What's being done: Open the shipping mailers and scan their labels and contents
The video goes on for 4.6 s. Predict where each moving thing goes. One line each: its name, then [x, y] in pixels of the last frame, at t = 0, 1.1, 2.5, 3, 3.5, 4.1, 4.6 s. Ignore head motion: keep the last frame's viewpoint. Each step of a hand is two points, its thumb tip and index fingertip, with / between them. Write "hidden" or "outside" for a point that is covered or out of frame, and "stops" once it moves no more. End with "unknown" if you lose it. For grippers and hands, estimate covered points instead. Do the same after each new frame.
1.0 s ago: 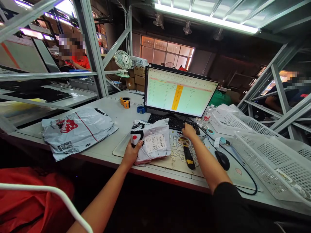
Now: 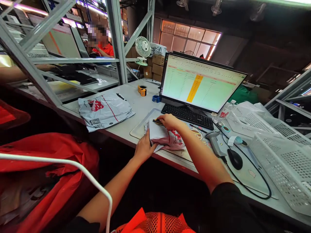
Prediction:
small white SF shipping mailer: [164, 136] [167, 144] [270, 224] outside stops
yellow and black utility knife: [159, 122] [208, 153] stops
white product box: hidden hidden hidden [174, 143] [170, 129] [175, 135] [175, 135]
left hand: [157, 143]/[149, 128] [174, 138]/[169, 142] unknown
right hand: [157, 122]/[159, 119] [165, 125]/[167, 121] outside unknown

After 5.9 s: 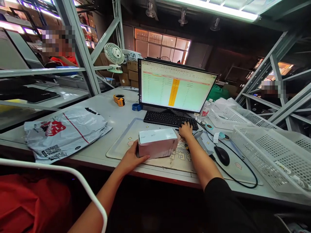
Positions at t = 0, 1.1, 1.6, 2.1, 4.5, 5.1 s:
large white mailer with red print: [67, 131] hidden hidden [127, 136] [148, 152] [147, 154]
gray barcode scanner: [203, 142] [203, 142] [203, 142] [200, 140] [210, 157] [199, 138]

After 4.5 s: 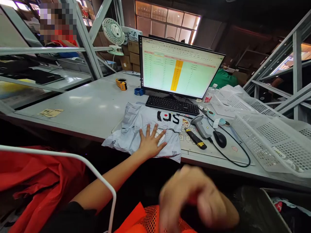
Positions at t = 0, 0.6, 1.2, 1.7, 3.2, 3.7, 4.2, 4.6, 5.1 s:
large white mailer with red print: [148, 131] [148, 133] [146, 134] [146, 133] [143, 131] [144, 132] [144, 120] [145, 137] [145, 142]
yellow and black utility knife: [195, 138] [195, 138] [195, 138] [195, 138] [195, 138] [195, 138] [195, 138] [191, 136] [173, 126]
gray barcode scanner: [201, 127] [198, 123] [183, 136] [195, 123] hidden [205, 129] stops
left hand: [164, 144]/[164, 132] [168, 161]/[170, 144] [166, 161]/[172, 148] [162, 158]/[164, 135] [156, 146]/[156, 129] [154, 156]/[158, 134] [139, 119]/[142, 115] [138, 119]/[135, 120] [144, 125]/[145, 125]
right hand: [191, 172]/[167, 166] [195, 126]/[199, 125] [185, 146]/[185, 144] [192, 127]/[195, 123] [177, 103]/[180, 103] unknown

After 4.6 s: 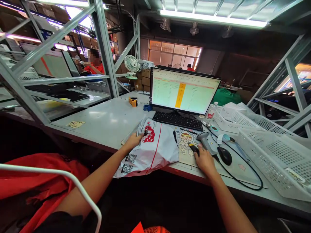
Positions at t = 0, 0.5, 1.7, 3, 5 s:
large white mailer with red print: [151, 149] [151, 154] [154, 154] [145, 166] [273, 212]
yellow and black utility knife: [195, 150] [177, 139] [197, 151] stops
left hand: [146, 132]/[143, 133] [151, 137]/[152, 138] [162, 136]/[161, 137] [137, 117]/[134, 123] unknown
right hand: [196, 152]/[198, 146] [178, 140]/[178, 136] [178, 147]/[177, 141] [167, 191]/[173, 201] outside

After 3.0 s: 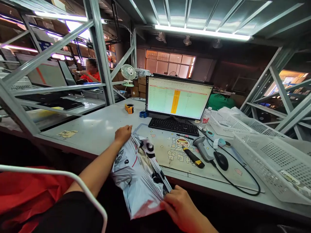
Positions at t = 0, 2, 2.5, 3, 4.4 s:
large white mailer with red print: [140, 176] [269, 214] outside stops
white and yellow bagged item: [144, 159] hidden [149, 154] [152, 157] [155, 158]
right hand: [163, 203]/[170, 214] outside unknown

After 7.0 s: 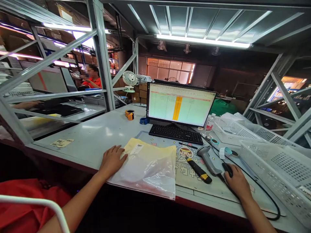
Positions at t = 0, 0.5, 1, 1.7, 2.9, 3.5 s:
gray barcode scanner: [208, 159] [208, 159] [206, 156] [192, 148] [203, 151] hidden
white and yellow bagged item: [147, 168] [152, 166] [156, 175] [168, 211] [168, 207] [150, 202]
left hand: [125, 151]/[124, 148] [153, 194]/[156, 164] [154, 195]/[162, 172] [159, 196]/[170, 167] [161, 193]/[167, 166] [146, 159]/[142, 151]
right hand: [227, 170]/[227, 164] [228, 167]/[229, 160] [203, 161]/[209, 156] [195, 157]/[201, 158] [202, 156]/[205, 152] [194, 143]/[196, 138]

